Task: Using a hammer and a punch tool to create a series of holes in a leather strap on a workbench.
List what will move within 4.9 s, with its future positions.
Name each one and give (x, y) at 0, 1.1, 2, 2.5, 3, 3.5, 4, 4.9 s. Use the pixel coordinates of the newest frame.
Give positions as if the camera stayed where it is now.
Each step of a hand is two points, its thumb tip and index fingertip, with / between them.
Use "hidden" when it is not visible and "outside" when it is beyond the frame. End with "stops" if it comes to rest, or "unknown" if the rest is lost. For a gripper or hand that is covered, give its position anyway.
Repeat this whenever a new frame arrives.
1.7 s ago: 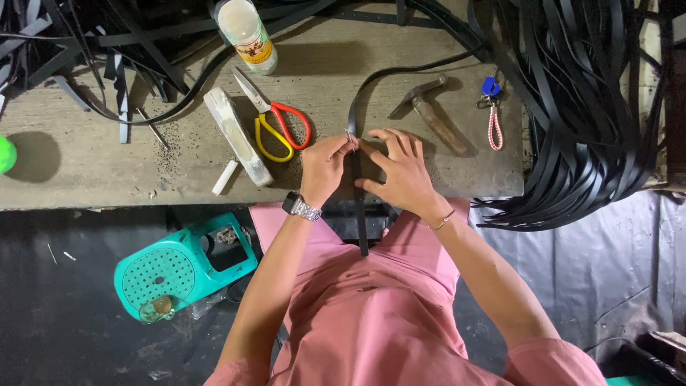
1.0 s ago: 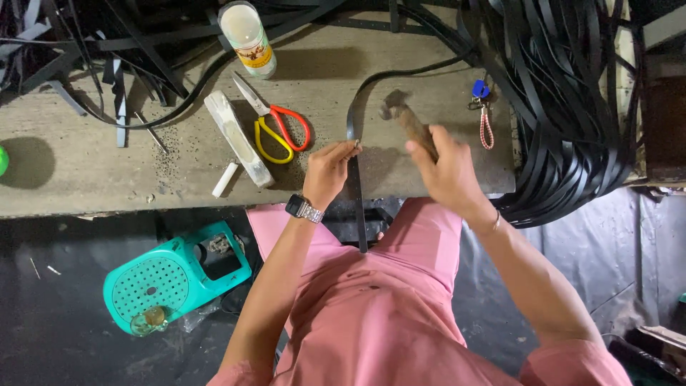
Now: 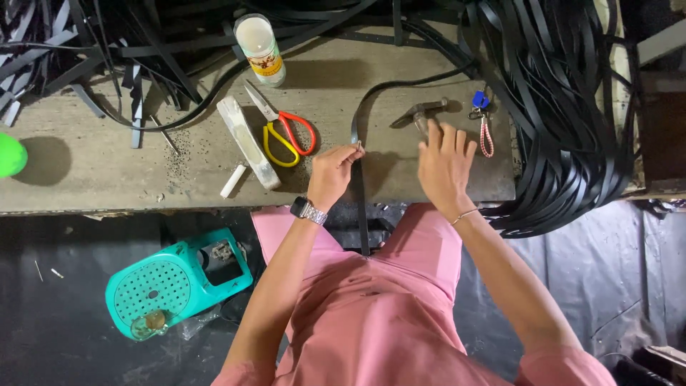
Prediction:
thin metal hole punch: (359, 148) (345, 137) (358, 143) (357, 145) (357, 144) (335, 133) (347, 137) (352, 138)
left hand: (354, 153)/(363, 154) (347, 139)/(352, 138) (350, 150)/(360, 148) (351, 151)/(361, 151) (352, 149)/(361, 150) (335, 137)/(343, 139) (348, 137)/(353, 137) (350, 138)/(356, 140)
right hand: (420, 142)/(428, 124) (356, 184)/(363, 152) (425, 141)/(437, 130) (405, 155)/(418, 155) (427, 140)/(432, 121) (353, 175)/(356, 144) (356, 183)/(361, 150) (355, 183)/(363, 150)

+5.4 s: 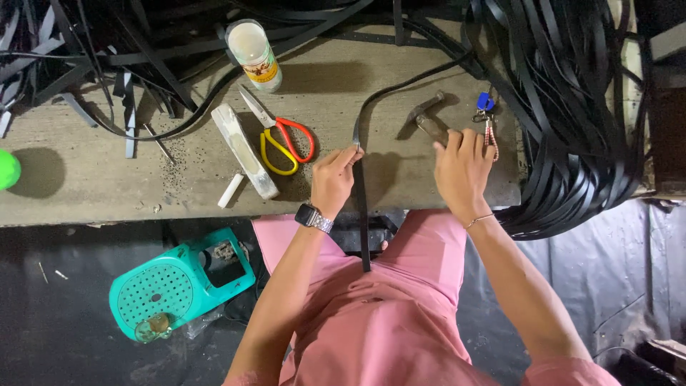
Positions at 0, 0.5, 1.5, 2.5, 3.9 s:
wooden-handled hammer: (435, 130) (394, 144) (430, 130) (430, 130) (408, 145)
thin metal hole punch: (357, 149) (359, 149) (359, 148) (342, 141) (353, 146)
left hand: (351, 153)/(362, 151) (351, 156)/(361, 153) (352, 152)/(362, 156) (342, 141)/(349, 142) (344, 154)/(355, 153)
right hand: (433, 147)/(452, 131) (393, 163)/(412, 161) (363, 173)/(366, 151) (360, 182)/(365, 162) (396, 163)/(416, 168)

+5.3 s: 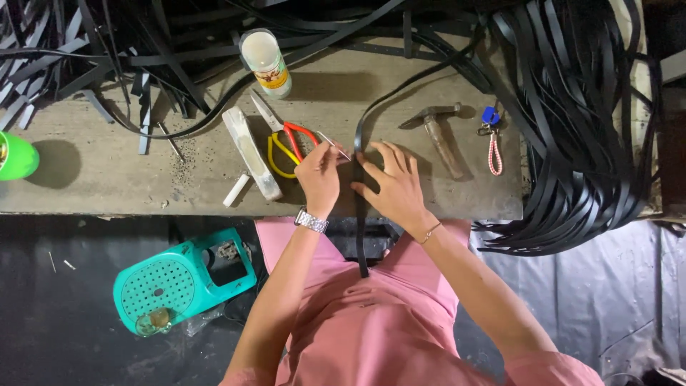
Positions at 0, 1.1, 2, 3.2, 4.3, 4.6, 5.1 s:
wooden-handled hammer: (438, 136) (438, 136) (438, 136) (388, 150) (435, 135) stops
thin metal hole punch: (334, 147) (346, 149) (355, 151) (361, 155) (351, 134) stops
black leather strap: (366, 113) (361, 117) (363, 115) (371, 110) (370, 102) (369, 99) (373, 94)
left hand: (334, 148)/(343, 148) (346, 149)/(353, 150) (349, 153)/(360, 155) (350, 159)/(361, 161) (347, 133)/(355, 141) stops
right hand: (351, 184)/(359, 158) (354, 193)/(359, 153) (354, 192)/(361, 153) (390, 167)/(409, 168) (358, 176)/(360, 150) (359, 173)/(362, 147) (357, 171)/(366, 153)

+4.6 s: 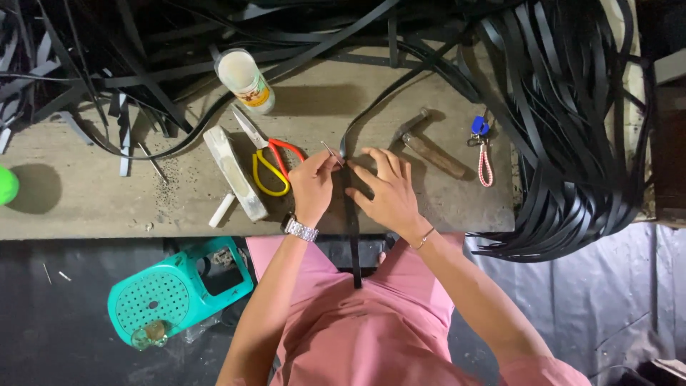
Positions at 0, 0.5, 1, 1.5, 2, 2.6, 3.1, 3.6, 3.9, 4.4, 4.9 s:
wooden-handled hammer: (424, 149) (424, 149) (424, 149) (419, 150) (381, 159) (394, 155) (420, 161) stops
thin metal hole punch: (333, 153) (334, 153) (337, 154) (341, 159) (342, 161) (342, 159) (342, 160) (303, 184) (327, 248) (310, 258) (296, 258)
black leather strap: (353, 123) (355, 121) (356, 126) (344, 151) (344, 151) (344, 151) (346, 138) (346, 137) (345, 145) (320, 161) (315, 168)
left hand: (333, 155)/(340, 159) (334, 154)/(341, 157) (338, 156)/(343, 158) (341, 161)/(346, 161) (336, 165)/(346, 164) (338, 164)/(346, 165) (340, 163)/(346, 162) (305, 181)/(313, 175) (334, 250)/(335, 251) (318, 249)/(325, 258) (301, 249)/(311, 258)
right hand: (348, 191)/(350, 165) (345, 190)/(354, 170) (345, 192)/(356, 174) (412, 167)/(425, 145) (375, 181)/(397, 192) (389, 174)/(409, 180) (348, 191)/(355, 164) (341, 196)/(354, 163) (352, 189)/(346, 169) (313, 221)/(300, 183) (337, 206)/(343, 167)

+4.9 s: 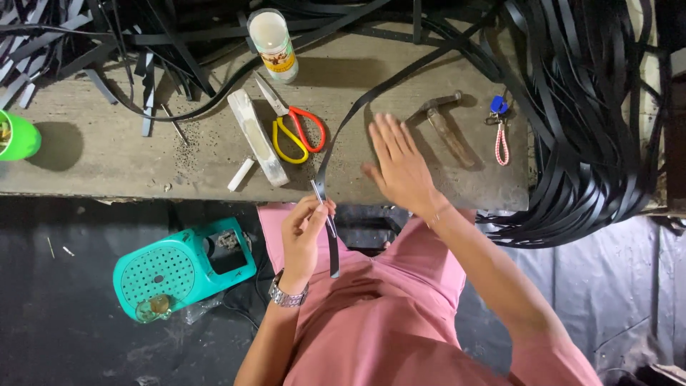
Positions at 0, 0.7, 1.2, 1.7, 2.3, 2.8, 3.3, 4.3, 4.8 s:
thin metal hole punch: (323, 208) (362, 211) (373, 206) (337, 178) (329, 169) stops
black leather strap: (339, 131) (358, 134) (357, 137) (376, 106) (401, 110) (486, 210) (498, 180) outside hidden
left hand: (324, 205)/(333, 216) (364, 220)/(363, 228) (372, 219)/(367, 225) (338, 188)/(339, 194) (430, 204)/(436, 184) (456, 204)/(433, 194) (406, 195)/(388, 184) outside (438, 82)/(441, 80)
right hand: (357, 170)/(366, 132) (368, 197)/(348, 197) (381, 180)/(370, 171) (387, 177)/(381, 161) (407, 196)/(395, 199) (574, 237)/(566, 233) outside outside (533, 92)/(537, 79)

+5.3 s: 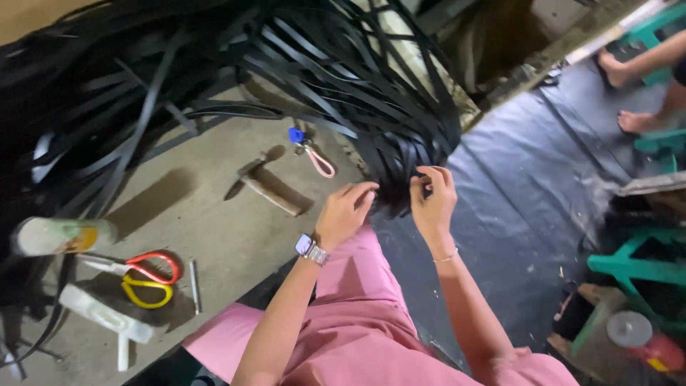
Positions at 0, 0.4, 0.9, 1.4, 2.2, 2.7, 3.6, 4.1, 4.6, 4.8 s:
thin metal hole punch: (195, 286) (195, 286) (195, 286) (195, 286) (195, 286) (195, 286) (192, 270) (191, 261) (192, 256) (200, 249)
black leather strap: hidden (410, 155) (406, 166) (375, 185) (182, 233) (160, 203) (165, 201) stops
left hand: (369, 192)/(376, 185) (370, 193)/(378, 192) (371, 196)/(378, 194) (360, 238)/(352, 252) (240, 307)/(249, 296) (237, 278)/(222, 267) (200, 276)/(190, 279) (183, 262)/(181, 255) (190, 254)/(192, 249) (197, 248)/(200, 244)
right hand: (416, 178)/(419, 170) (406, 184)/(417, 173) (408, 192)/(406, 179) (349, 261)/(346, 259) (148, 184)/(140, 188) (221, 266)/(204, 254) (238, 292)/(209, 243) (233, 280)/(210, 246) (232, 282)/(210, 240) (229, 282)/(213, 239)

